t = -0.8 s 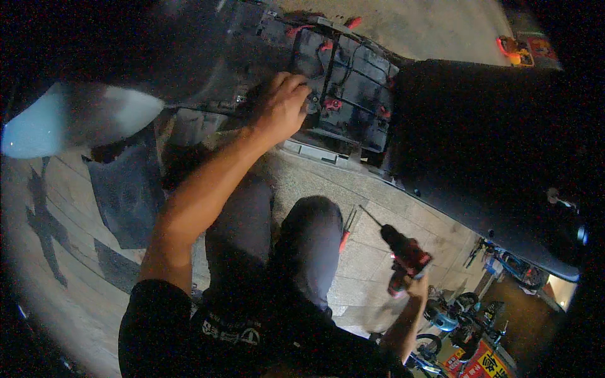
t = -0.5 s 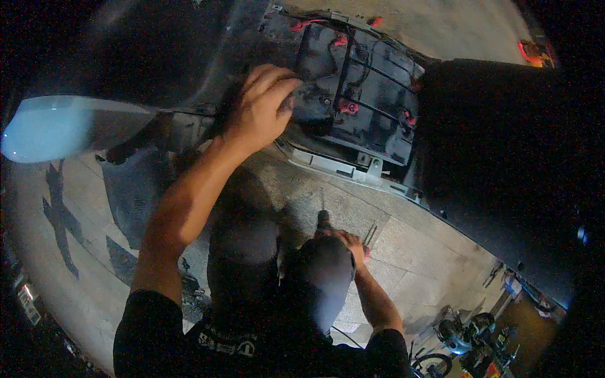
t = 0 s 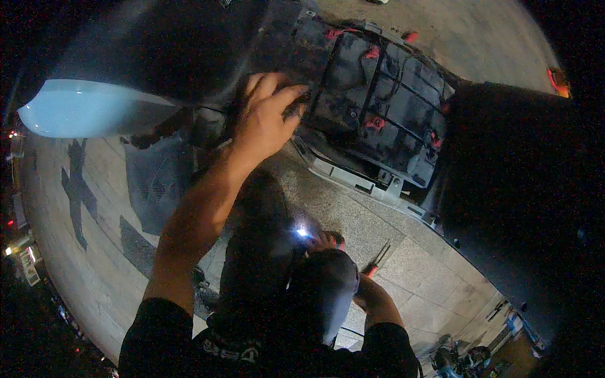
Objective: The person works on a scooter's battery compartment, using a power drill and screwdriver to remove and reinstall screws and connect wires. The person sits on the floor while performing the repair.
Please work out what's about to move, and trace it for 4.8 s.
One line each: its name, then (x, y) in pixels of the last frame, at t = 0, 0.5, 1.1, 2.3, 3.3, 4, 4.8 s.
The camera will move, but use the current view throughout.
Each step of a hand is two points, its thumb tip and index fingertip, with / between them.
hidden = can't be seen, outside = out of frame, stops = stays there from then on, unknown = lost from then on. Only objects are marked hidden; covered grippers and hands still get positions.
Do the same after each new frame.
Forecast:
red-handled screwdriver: (410, 38) hidden hidden hidden hidden (403, 57) (400, 51)
left hand: (299, 109)/(300, 85) (266, 190)/(261, 171) (237, 306)/(233, 303) (268, 301)/(263, 291) (330, 84)/(325, 60) (331, 113)/(296, 92) (355, 99)/(326, 64)
right hand: (313, 251)/(313, 237) (348, 354)/(355, 339) (357, 312)/(361, 306) (381, 342)/(384, 332) (460, 46)/(456, 36) (393, 54)/(393, 46) (455, 24)/(444, 26)

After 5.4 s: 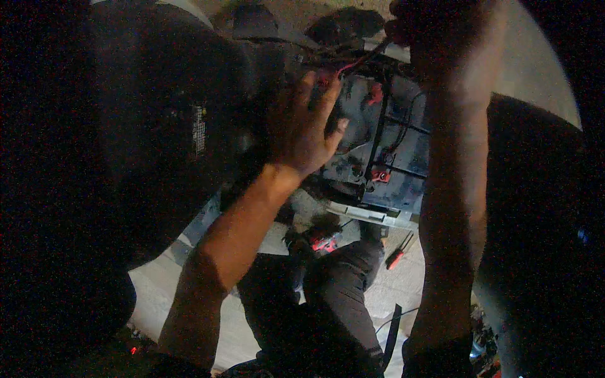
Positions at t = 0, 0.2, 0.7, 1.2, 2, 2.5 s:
red-handled screwdriver: (389, 40) (384, 53) (368, 36) (332, 59) (342, 44) (305, 49)
left hand: (340, 122)/(335, 81) (323, 114)/(326, 86) (328, 104)/(323, 80) (332, 107)/(327, 88) (337, 102)/(333, 83) (330, 112)/(333, 88)

